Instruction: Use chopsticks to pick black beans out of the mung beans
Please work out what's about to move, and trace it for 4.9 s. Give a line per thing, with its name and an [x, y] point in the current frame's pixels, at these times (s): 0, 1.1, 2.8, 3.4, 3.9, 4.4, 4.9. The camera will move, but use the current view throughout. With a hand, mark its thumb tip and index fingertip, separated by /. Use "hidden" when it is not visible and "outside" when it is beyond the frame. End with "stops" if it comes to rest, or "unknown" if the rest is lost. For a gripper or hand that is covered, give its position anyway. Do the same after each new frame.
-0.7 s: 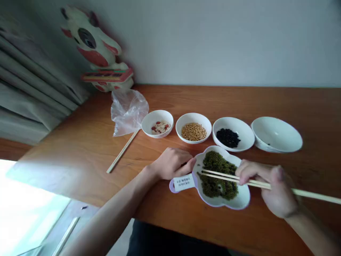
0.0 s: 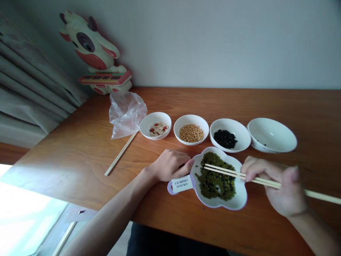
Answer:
pair of wooden chopsticks: [266, 183] [260, 181] [267, 180] [259, 180] [261, 181] [260, 181] [257, 181]
right hand: [307, 171]/[252, 185] [292, 167]/[245, 185] [298, 169]/[247, 184] [280, 167]/[242, 183] [282, 168]/[243, 184] [279, 169]/[241, 183] [277, 172]/[236, 181]

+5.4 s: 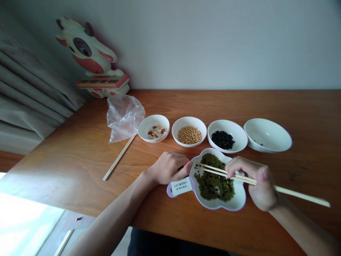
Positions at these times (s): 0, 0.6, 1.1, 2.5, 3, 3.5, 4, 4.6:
pair of wooden chopsticks: [250, 181] [251, 181] [255, 183] [247, 183] [258, 183] [254, 184] [260, 182] [257, 184]
right hand: [265, 171]/[232, 181] [253, 168]/[232, 182] [257, 170]/[237, 184] [242, 172]/[227, 184] [270, 175]/[237, 183] [261, 174]/[235, 185] [279, 170]/[241, 184] [273, 174]/[236, 184]

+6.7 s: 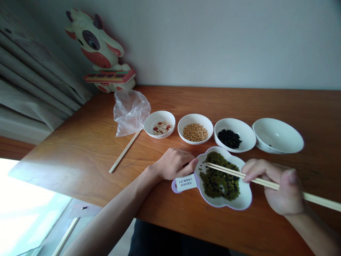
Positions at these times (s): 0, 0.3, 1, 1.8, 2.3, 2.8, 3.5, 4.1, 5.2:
pair of wooden chopsticks: [271, 185] [270, 183] [269, 180] [266, 178] [296, 164] [272, 185] [267, 185] [258, 183] hidden

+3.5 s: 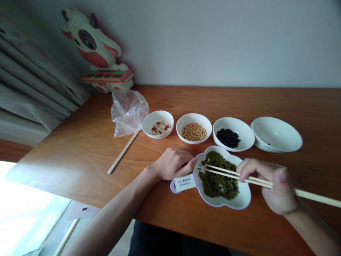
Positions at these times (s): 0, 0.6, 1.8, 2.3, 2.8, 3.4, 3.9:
pair of wooden chopsticks: [265, 183] [257, 182] hidden [281, 177] [284, 177] [282, 179] [284, 182]
right hand: [286, 173]/[244, 184] [276, 171]/[237, 182] unknown

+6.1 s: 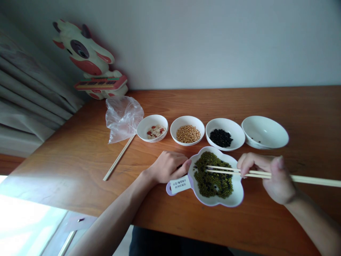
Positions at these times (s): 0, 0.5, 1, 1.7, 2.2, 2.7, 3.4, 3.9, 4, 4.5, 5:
pair of wooden chopsticks: [265, 175] [284, 169] [269, 173] [264, 174] [287, 159] [260, 175] [254, 176] [254, 175] [255, 175] [259, 175] [260, 176]
right hand: [287, 161]/[247, 180] [329, 149]/[266, 168] [291, 158]/[247, 176] [275, 156]/[245, 178] outside/[275, 159] [280, 161]/[240, 176] [271, 163]/[235, 177] [268, 162]/[235, 178] [268, 161]/[236, 178] [281, 163]/[240, 176] [274, 162]/[241, 177]

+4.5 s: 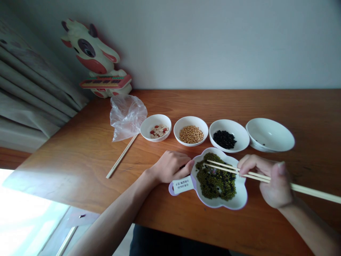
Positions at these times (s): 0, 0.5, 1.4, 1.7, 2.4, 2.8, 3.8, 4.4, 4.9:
right hand: [288, 167]/[244, 179] [280, 165]/[245, 180] [282, 164]/[246, 180] unknown

